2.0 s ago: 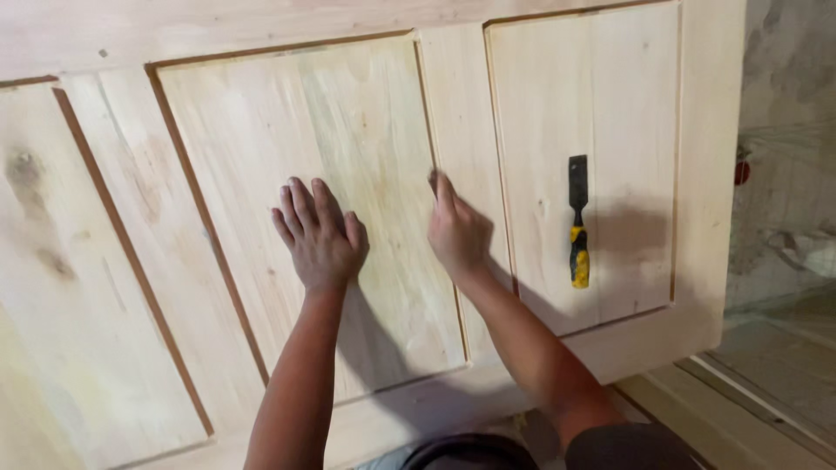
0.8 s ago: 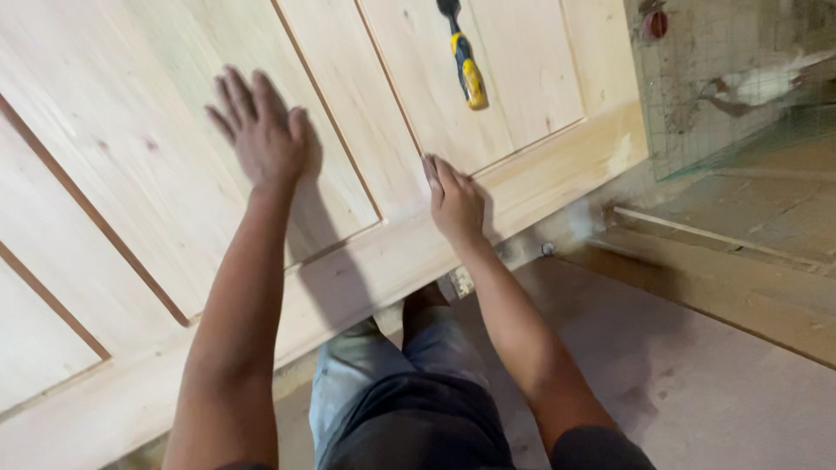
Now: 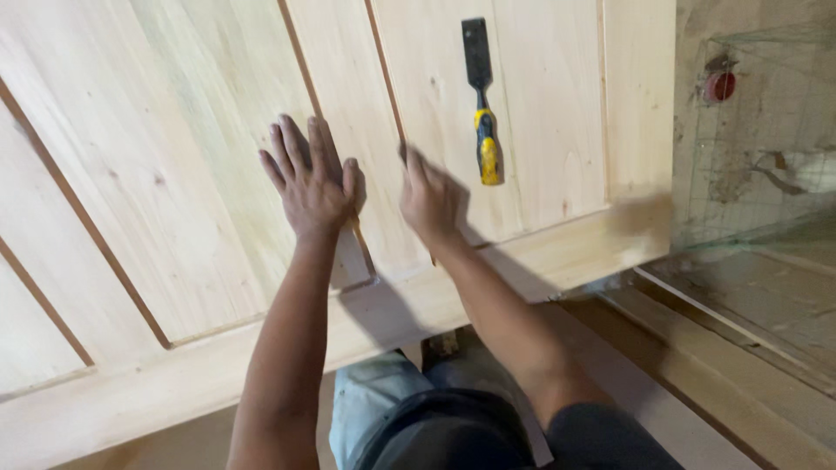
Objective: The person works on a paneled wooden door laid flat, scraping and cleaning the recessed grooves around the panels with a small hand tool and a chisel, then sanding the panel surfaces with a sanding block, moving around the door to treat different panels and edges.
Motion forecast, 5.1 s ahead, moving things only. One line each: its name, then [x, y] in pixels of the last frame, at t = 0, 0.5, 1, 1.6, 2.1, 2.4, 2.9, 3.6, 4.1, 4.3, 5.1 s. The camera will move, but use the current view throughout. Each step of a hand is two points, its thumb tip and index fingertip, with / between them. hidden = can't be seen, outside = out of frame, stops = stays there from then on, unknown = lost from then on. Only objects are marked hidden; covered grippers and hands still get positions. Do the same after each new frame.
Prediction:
folded reddish-brown sandpaper: [404, 153] [394, 90] outside outside [395, 104] [427, 221] [417, 179] [404, 148] [413, 188] [399, 137] [432, 234]
left hand: [351, 160]/[308, 118] [341, 101]/[294, 62] [341, 108]/[293, 64] [342, 110]/[294, 69] [343, 110]/[297, 69] [342, 104]/[297, 64] [341, 98]/[293, 52] [345, 108]/[297, 65] [344, 113]/[298, 70] [346, 115]/[298, 74] [342, 116]/[296, 78]
right hand: [407, 171]/[408, 148] [398, 108]/[394, 78] [365, 2]/outside outside outside [429, 228]/[425, 201] [424, 187]/[425, 162] [414, 171]/[414, 145] [422, 197]/[422, 169] [412, 164]/[412, 134] [437, 239]/[436, 213]

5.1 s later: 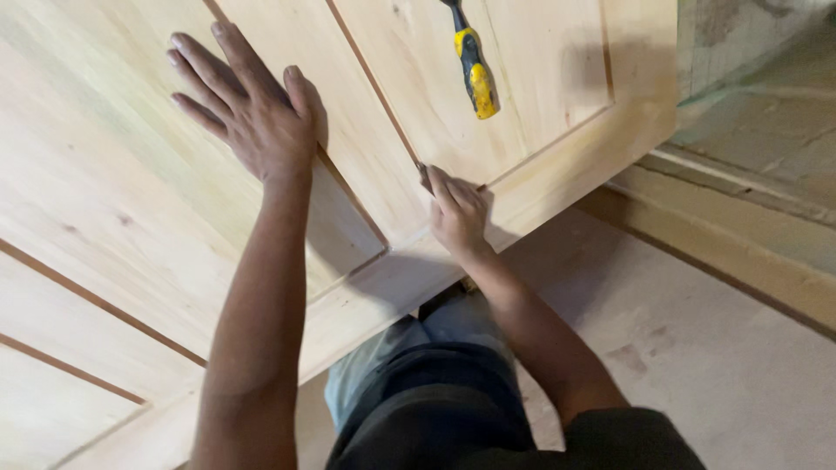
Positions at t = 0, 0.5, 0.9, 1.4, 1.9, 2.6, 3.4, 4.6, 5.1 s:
folded reddish-brown sandpaper: [426, 178] [399, 145] [357, 68] outside outside [428, 185] [533, 140] [500, 160] [468, 172]
left hand: [290, 69]/[217, 33] [280, 69]/[208, 26] [294, 73]/[217, 28] [297, 75]/[225, 34] [299, 77]/[228, 35] [276, 57]/[208, 18] [406, 239]/[364, 253] [412, 241]/[386, 252] unknown
right hand: [432, 181]/[425, 155] [412, 160]/[406, 135] [367, 67]/[355, 36] outside outside [434, 195]/[432, 180] [542, 143]/[546, 134] [504, 157]/[507, 156] [486, 166]/[492, 164]

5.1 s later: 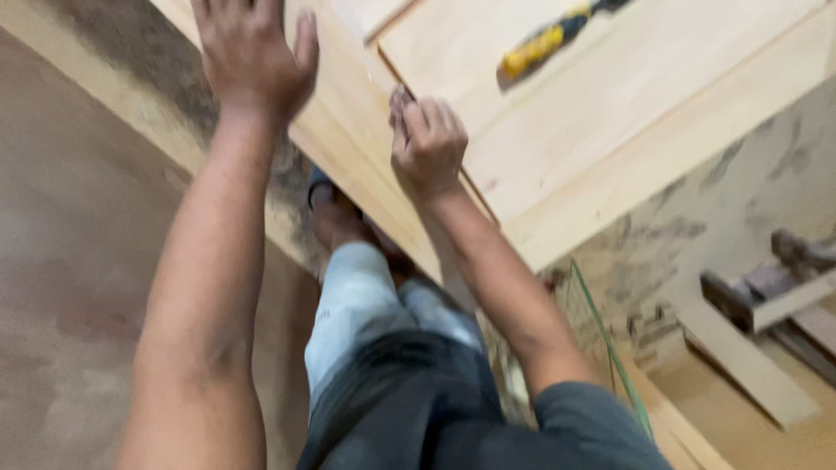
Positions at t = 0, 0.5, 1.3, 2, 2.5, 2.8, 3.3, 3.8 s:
folded reddish-brown sandpaper: [401, 101] [387, 79] [435, 135] [395, 89] [401, 111] [449, 165] [409, 121] [418, 130]
right hand: [412, 122]/[418, 126] [401, 109]/[402, 109] [439, 134]/[447, 150] [408, 108]/[415, 117] [408, 123]/[411, 117] [445, 160]/[453, 178] [423, 149]/[427, 152] [421, 145]/[422, 140]

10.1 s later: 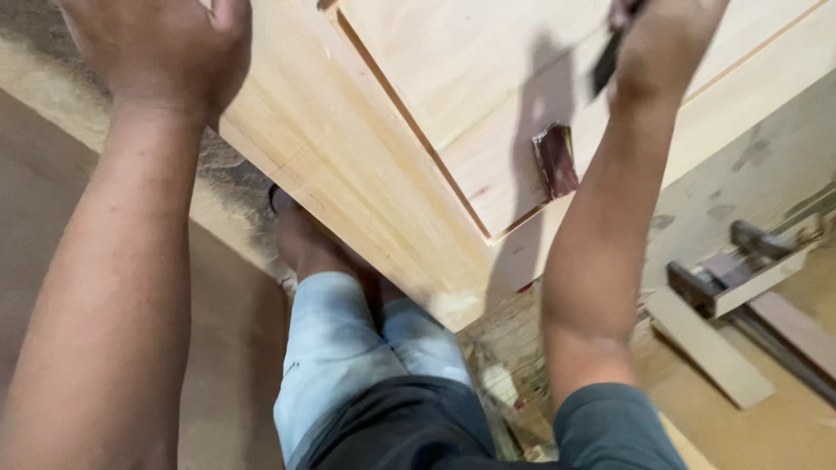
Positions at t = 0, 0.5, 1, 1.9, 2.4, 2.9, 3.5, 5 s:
chisel with yellow and black handle: [623, 29] hidden hidden hidden outside stops
folded reddish-brown sandpaper: [555, 161] [555, 161] [517, 200] [408, 151] [424, 165] [366, 117] [511, 227] [583, 133]
right hand: outside [586, 113]/[607, 104] [518, 208]/[531, 199] [418, 149]/[417, 146] [421, 164]/[430, 168] [390, 138]/[398, 133] [533, 231]/[536, 240] [610, 133]/[621, 136]

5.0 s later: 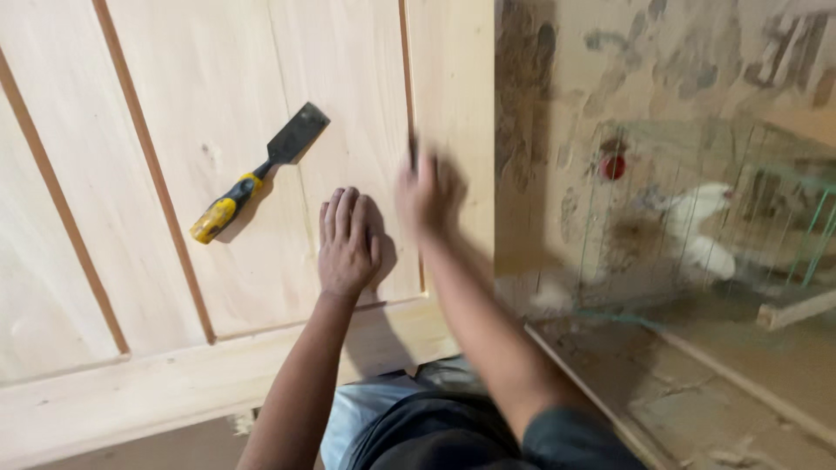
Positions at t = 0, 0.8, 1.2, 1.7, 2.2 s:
chisel with yellow and black handle: [261, 172] [261, 172] [261, 172] [261, 172] [233, 173]
folded reddish-brown sandpaper: [413, 154] [469, 261] [476, 232] [414, 198] [414, 198]
left hand: [374, 234]/[360, 196] [322, 217]/[291, 197] [323, 216]/[294, 200] [322, 217]/[298, 205] [219, 177]/[162, 236]
right hand: [409, 156]/[417, 149] [477, 257]/[483, 255] [485, 229]/[491, 227] [513, 119]/[515, 119] outside

